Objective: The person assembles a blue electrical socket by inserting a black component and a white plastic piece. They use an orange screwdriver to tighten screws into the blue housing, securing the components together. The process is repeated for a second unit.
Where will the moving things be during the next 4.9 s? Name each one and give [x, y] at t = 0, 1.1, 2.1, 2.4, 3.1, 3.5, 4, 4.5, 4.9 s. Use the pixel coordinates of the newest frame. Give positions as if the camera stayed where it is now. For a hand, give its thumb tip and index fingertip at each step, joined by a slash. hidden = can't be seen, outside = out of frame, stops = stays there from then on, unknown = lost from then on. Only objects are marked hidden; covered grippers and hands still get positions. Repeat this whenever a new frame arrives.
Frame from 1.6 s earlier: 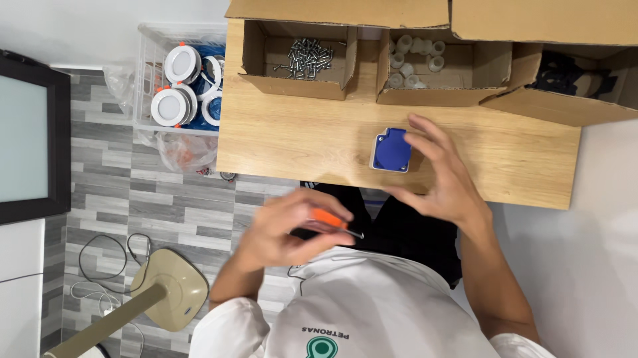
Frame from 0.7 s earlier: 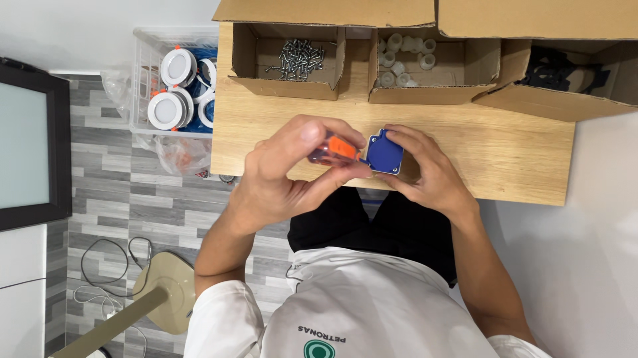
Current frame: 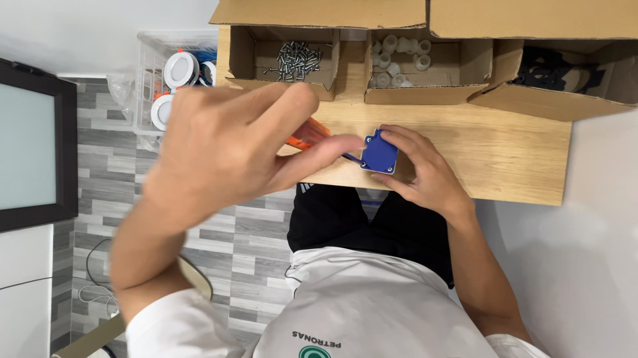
orange-handled screwdriver: [317, 139] [328, 151] [332, 153] [341, 181] [351, 170] [343, 159] [345, 162] [337, 149] [351, 166]
left hand: [368, 156]/[292, 134] [365, 168]/[333, 162] [354, 156]/[326, 174] [351, 171]/[354, 190] [346, 167]/[354, 184] [367, 201]/[360, 174] [346, 158]/[349, 172] [364, 183]/[356, 156] [331, 164]/[368, 181]

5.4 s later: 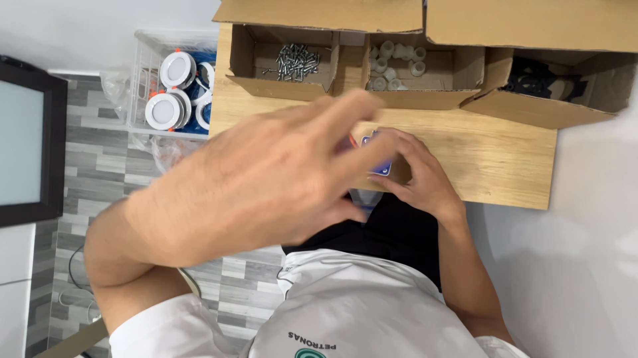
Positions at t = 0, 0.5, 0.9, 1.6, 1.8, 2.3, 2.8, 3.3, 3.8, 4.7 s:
orange-handled screwdriver: [348, 144] [351, 172] [341, 137] [355, 173] [357, 154] [378, 171] [371, 159] [365, 155] [365, 151] [334, 129]
left hand: [360, 184]/[371, 156] [341, 168]/[382, 178] [372, 204]/[369, 146] [363, 182]/[373, 187] [345, 164]/[367, 180] [333, 178]/[427, 208] [382, 175]/[405, 132] [365, 164]/[388, 133] [365, 164]/[354, 119] [337, 143]/[348, 121]
right hand: [377, 184]/[381, 142] [379, 183]/[382, 142] [373, 184]/[380, 141] [376, 182]/[381, 140] [380, 183]/[384, 141] [380, 177]/[378, 150] [377, 181]/[380, 142] [373, 187]/[383, 141] [371, 190]/[383, 146] [380, 179]/[402, 129]

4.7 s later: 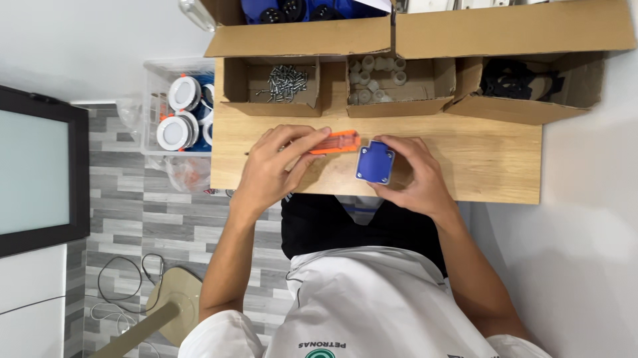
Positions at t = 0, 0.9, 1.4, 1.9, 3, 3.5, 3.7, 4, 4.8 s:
assembled blue and white socket: [376, 163] [380, 159] [370, 173] [376, 161] [372, 163] [373, 164] [370, 162] [369, 165] [361, 168]
left hand: [324, 158]/[330, 137] [343, 146]/[348, 135] [356, 188]/[357, 145] [366, 189]/[363, 151] [378, 190]/[365, 140] [368, 192]/[365, 164] [373, 200]/[361, 146] [368, 196]/[361, 147] [357, 206]/[351, 146]
right hand: [370, 186]/[385, 139] [375, 186]/[401, 142] [377, 190]/[386, 168] [383, 192]/[392, 147] [364, 186]/[376, 151] [379, 197]/[391, 145] [367, 185]/[385, 147] [368, 187]/[376, 163] [365, 192]/[378, 159]

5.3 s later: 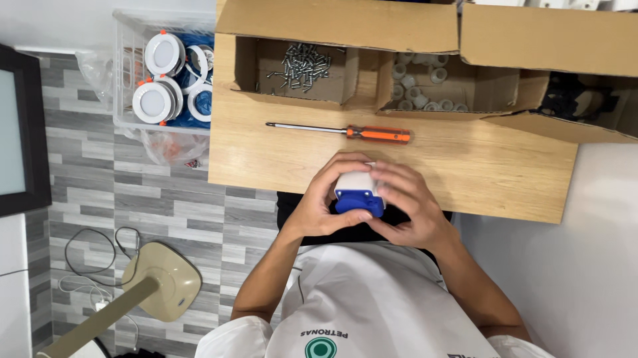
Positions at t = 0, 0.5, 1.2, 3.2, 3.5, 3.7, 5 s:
assembled blue and white socket: [359, 193] [270, 171] [173, 109] hidden hidden hidden hidden
left hand: [373, 224]/[371, 170] [234, 169]/[274, 141] [151, 96]/[170, 93] unknown
right hand: [363, 217]/[377, 194] [369, 207]/[391, 177] [405, 186]/[428, 170] [400, 189]/[406, 178] [402, 189]/[408, 179] [412, 191]/[422, 179] [537, 100]/[578, 94]

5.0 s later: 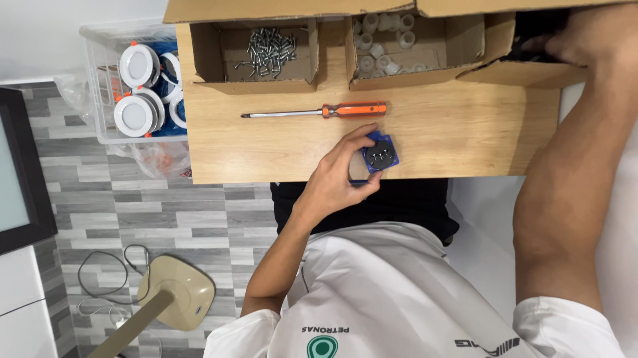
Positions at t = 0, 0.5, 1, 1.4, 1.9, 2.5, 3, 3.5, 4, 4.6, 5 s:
black rubber gasket: hidden hidden hidden [383, 163] [381, 154] [378, 149] [377, 149] [377, 149] [375, 153] stops
left hand: [380, 178]/[375, 151] [378, 178]/[381, 153] [374, 181]/[374, 148] [372, 174]/[374, 152] [370, 161]/[377, 162] [367, 164]/[374, 161] [368, 166]/[373, 161] [372, 169]/[375, 163] [364, 172]/[372, 176] [380, 177]/[366, 168] [379, 175]/[365, 159]
right hand: [512, 50]/[554, 38] [566, 19]/[569, 24] unknown

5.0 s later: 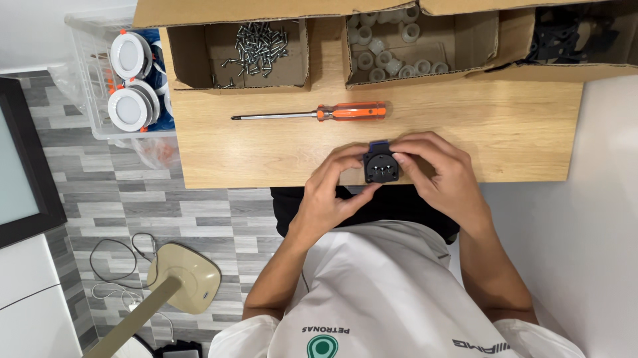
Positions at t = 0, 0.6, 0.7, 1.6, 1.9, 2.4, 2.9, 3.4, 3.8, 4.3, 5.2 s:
blue socket cover with black core: [380, 163] [385, 164] [383, 166] [373, 164] [368, 162] [370, 161] [362, 156] [350, 159] [351, 160] [381, 175] [400, 165]
black rubber gasket: [380, 164] [385, 166] [383, 168] [373, 169] [369, 165] [372, 163] [363, 159] [353, 162] [355, 164] hidden hidden
white plastic socket housing: hidden hidden hidden hidden hidden hidden outside [434, 159] [403, 161] stops
left hand: [382, 186]/[366, 170] [374, 178]/[376, 163] [371, 173]/[375, 165] [384, 190]/[379, 139] [383, 187]/[376, 146] [388, 186]/[379, 137] [379, 183]/[370, 130] [330, 177]/[345, 135] [360, 188]/[348, 134] [403, 211]/[383, 148] [419, 201]/[408, 164]
right hand: [400, 159]/[390, 154] [400, 162]/[399, 159] [400, 164]/[398, 161] [400, 160]/[398, 149] [563, 9]/outside unknown

